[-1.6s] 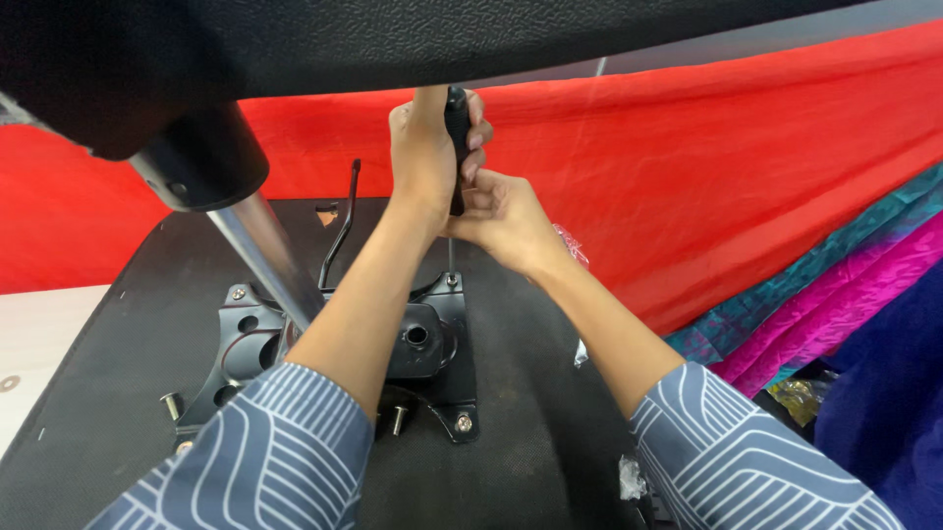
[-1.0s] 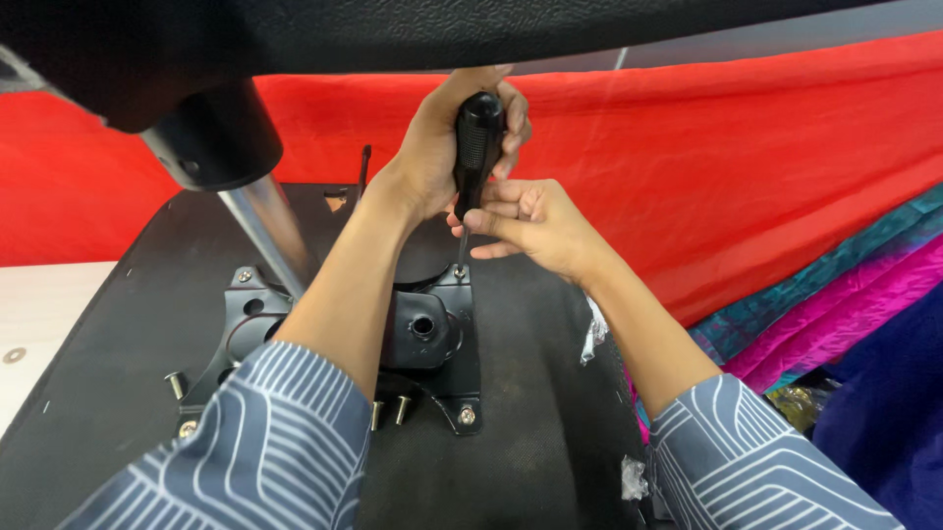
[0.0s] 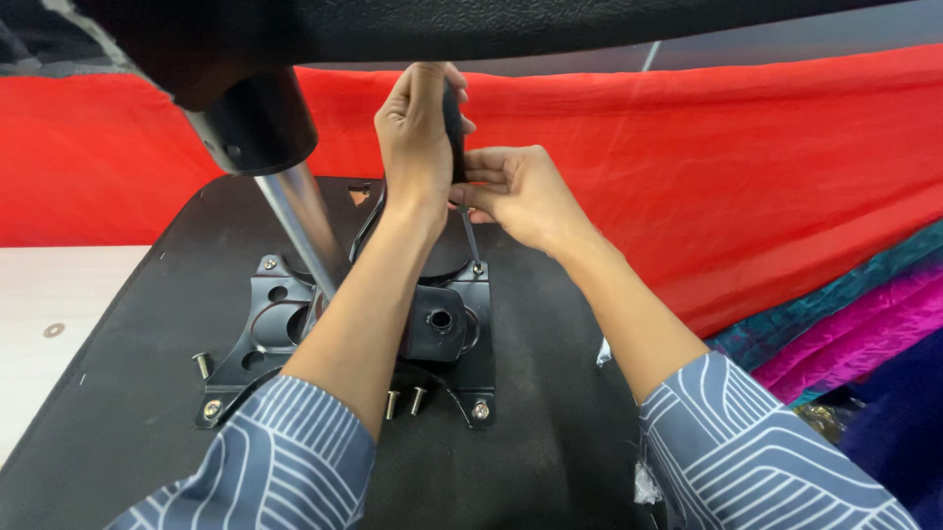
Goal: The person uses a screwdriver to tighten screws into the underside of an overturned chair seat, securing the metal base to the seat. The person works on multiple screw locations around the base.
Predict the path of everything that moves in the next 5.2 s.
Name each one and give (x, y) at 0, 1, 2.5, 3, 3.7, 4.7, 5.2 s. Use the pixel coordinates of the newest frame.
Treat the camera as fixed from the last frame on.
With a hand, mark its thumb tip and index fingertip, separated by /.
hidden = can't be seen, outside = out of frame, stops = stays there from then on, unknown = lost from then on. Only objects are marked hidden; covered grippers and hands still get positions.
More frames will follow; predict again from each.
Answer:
black-handled screwdriver: (455, 155) (476, 139) (476, 140) (486, 140) (466, 159) (483, 160) (493, 96)
left hand: (434, 49)/(461, 93) (518, 122)/(477, 73) (511, 134)/(471, 100) (491, 114)/(495, 84) (475, 58)/(471, 103) (521, 59)/(484, 102) (529, 67)/(518, 114)
right hand: (455, 191)/(449, 165) (458, 201)/(479, 185) (473, 196)/(485, 176) (480, 184)/(478, 163) (478, 190)/(463, 165) (488, 200)/(472, 181) (491, 196)/(502, 202)

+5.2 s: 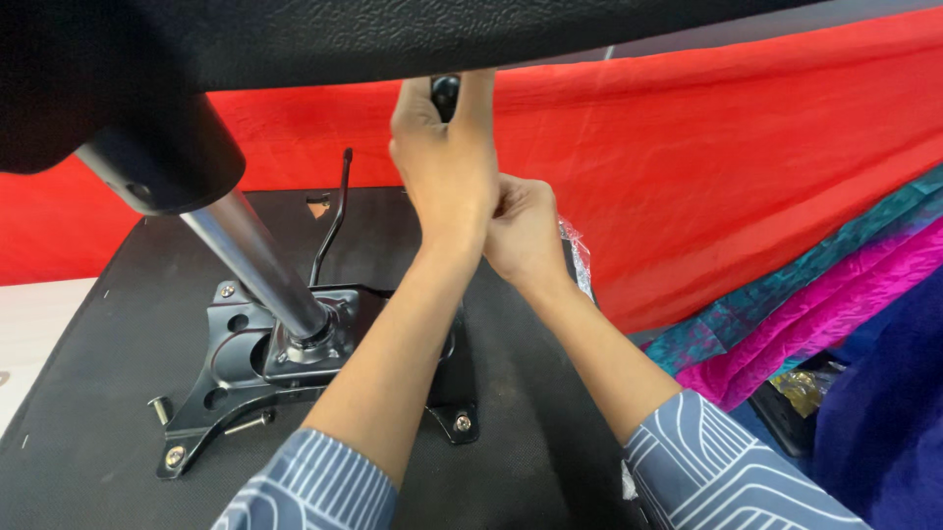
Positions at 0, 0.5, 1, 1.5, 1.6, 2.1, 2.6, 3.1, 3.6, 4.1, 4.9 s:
black-handled screwdriver: (445, 100) (467, 166) (485, 153) (470, 155) (455, 165) (407, 84) (442, 158) (454, 87) (489, 124) (446, 154) (461, 164)
left hand: (478, 69)/(471, 118) (517, 82)/(474, 108) (510, 66)/(519, 101) (496, 60)/(479, 114) (493, 62)/(474, 111) (414, 45)/(437, 73) (467, 51)/(463, 96) (485, 42)/(482, 105) (491, 51)/(508, 87) (480, 31)/(453, 78) (426, 149)/(420, 125)
right hand: (453, 203)/(465, 208) (481, 196)/(458, 187) (466, 204)/(457, 184) (450, 213)/(450, 201) (444, 203)/(445, 197) (434, 196)/(447, 200) (437, 195)/(424, 164) (442, 208)/(465, 198) (461, 197)/(454, 158) (451, 187)/(437, 159) (461, 203)/(452, 167)

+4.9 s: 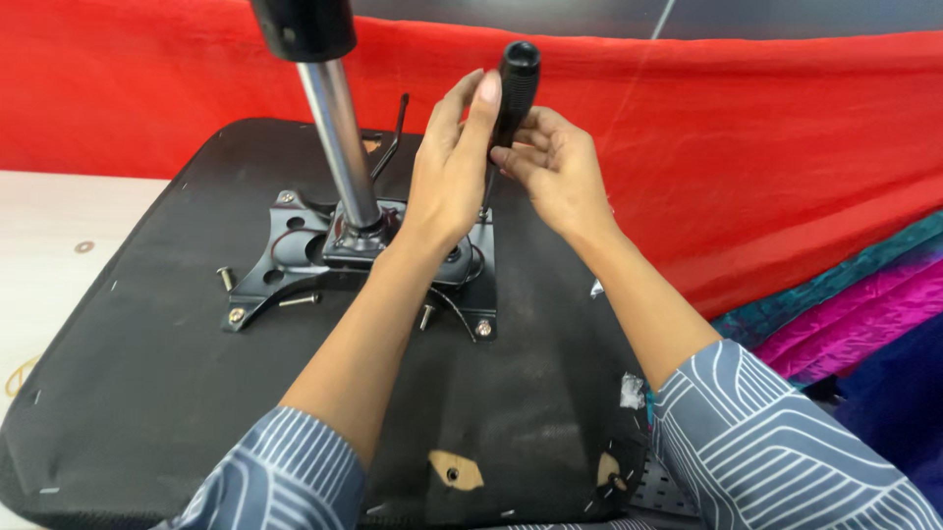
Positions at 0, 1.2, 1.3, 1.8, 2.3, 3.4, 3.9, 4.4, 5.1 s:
black-handled screwdriver: (508, 118) (457, 198) (435, 207) (333, 287) (315, 291) (297, 288) (256, 301) (257, 317) (261, 325)
silver screw: hidden (344, 312) (344, 312) (322, 314) (300, 316) hidden hidden hidden hidden
left hand: (486, 90)/(478, 77) (278, 326)/(283, 308) (284, 326)/(287, 306) (309, 313)/(327, 291) (299, 318)/(295, 306) (265, 467)/(286, 448) (260, 473)/(279, 445) (248, 479)/(270, 457) (264, 467)/(279, 445)
right hand: (504, 153)/(499, 119) (398, 174)/(443, 236) (376, 192)/(420, 250) (281, 289)/(308, 343) (266, 297)/(304, 349) (248, 283)/(295, 346) (205, 301)/(253, 361) (200, 316)/(243, 371) (211, 387)/(225, 341)

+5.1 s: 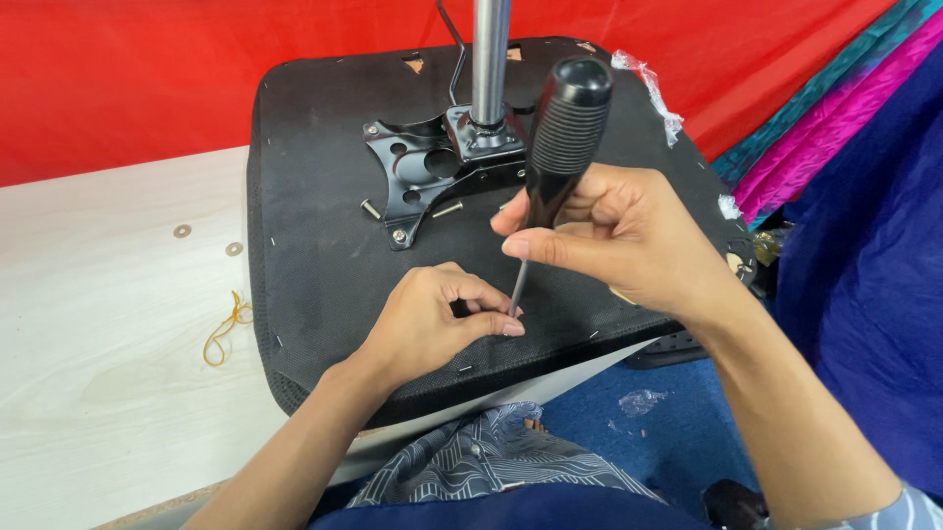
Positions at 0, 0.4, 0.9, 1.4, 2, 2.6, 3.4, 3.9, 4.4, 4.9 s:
black-handled screwdriver: (551, 184) (532, 200) (551, 187) (571, 199) (550, 203) (535, 196) (546, 193) (539, 194) (527, 189) (560, 217)
left hand: (516, 330)/(512, 316) (514, 334)/(513, 319) (514, 324)/(513, 313) (531, 318)/(535, 286) (526, 311)/(534, 294) (532, 312)/(531, 292) (532, 316)/(538, 292) (521, 307)/(540, 290) (519, 301)/(537, 287) (527, 314)/(538, 296)
right hand: (519, 246)/(504, 214) (523, 263)/(505, 191) (529, 246)/(511, 161) (528, 258)/(541, 201) (519, 265)/(512, 192) (530, 249)/(517, 182) (538, 251)/(526, 178) (540, 253)/(516, 186) (540, 249)/(520, 170) (502, 278)/(512, 229)

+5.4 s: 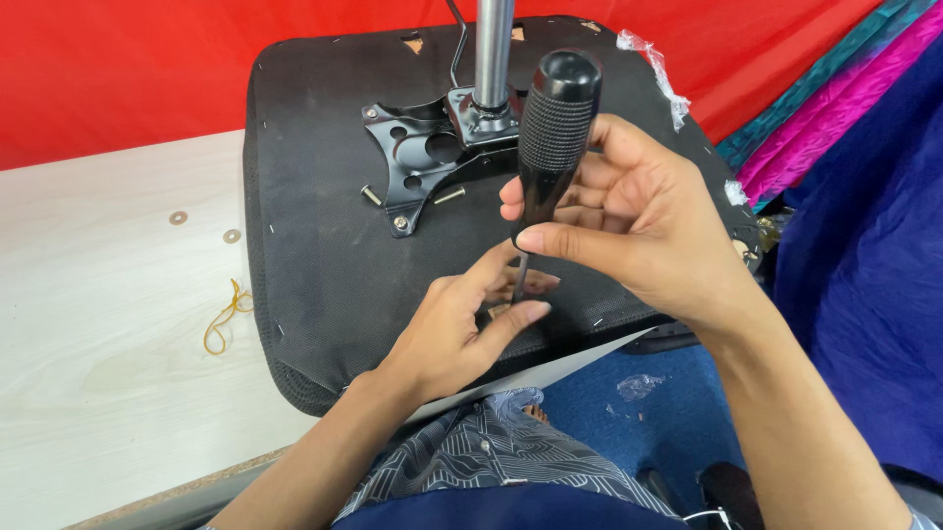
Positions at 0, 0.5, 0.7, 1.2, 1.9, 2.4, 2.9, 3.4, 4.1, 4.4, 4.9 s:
black-handled screwdriver: (544, 183) (578, 187) (529, 171) (550, 175) (568, 188) (552, 190) (531, 201) (552, 201) (529, 187) (536, 198) (525, 186)
left hand: (536, 305)/(538, 241) (524, 297)/(525, 283) (517, 290)/(525, 278) (519, 296)/(522, 284) (523, 305)/(531, 288) (532, 308)/(530, 285) (527, 307)/(536, 289) (523, 305)/(535, 289) (519, 297)/(530, 280) (532, 307)/(529, 283) (523, 292)/(536, 275)
right hand: (531, 238)/(529, 150) (501, 237)/(510, 191) (528, 232)/(514, 157) (520, 245)/(517, 179) (524, 234)/(529, 180) (544, 239)/(521, 157) (538, 250)/(513, 193) (551, 265)/(519, 156) (551, 253)/(513, 167) (523, 263)/(501, 165) (530, 240)/(517, 123)

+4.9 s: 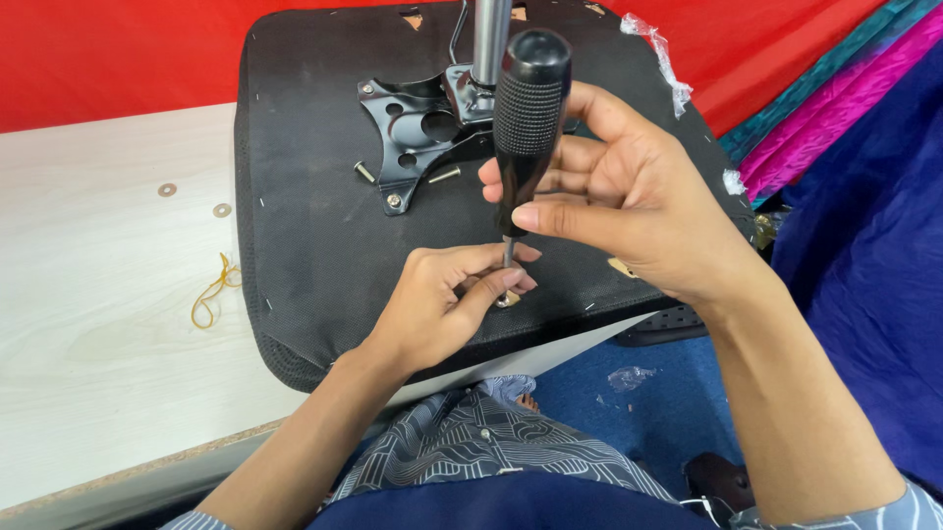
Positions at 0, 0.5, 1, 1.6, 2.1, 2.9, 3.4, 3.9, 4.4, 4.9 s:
black-handled screwdriver: (522, 162) (526, 161) (529, 167) (542, 170) (538, 165) (537, 173) (542, 175) (534, 181) stops
left hand: (517, 273)/(530, 257) (515, 274)/(527, 259) (521, 285)/(530, 270) (524, 288)/(534, 276) (525, 291)/(528, 274) (523, 285)/(538, 271) (518, 282)/(527, 268) (520, 290)/(530, 276) (520, 287)/(533, 278) (527, 294)/(536, 276)
right hand: (524, 217)/(516, 97) (526, 225)/(509, 131) (523, 233)/(503, 153) (522, 237)/(504, 165) (528, 218)/(514, 85) (535, 242)/(503, 139) (539, 233)/(509, 149) (534, 242)/(501, 149) (515, 243)/(484, 172) (528, 237)/(489, 167)

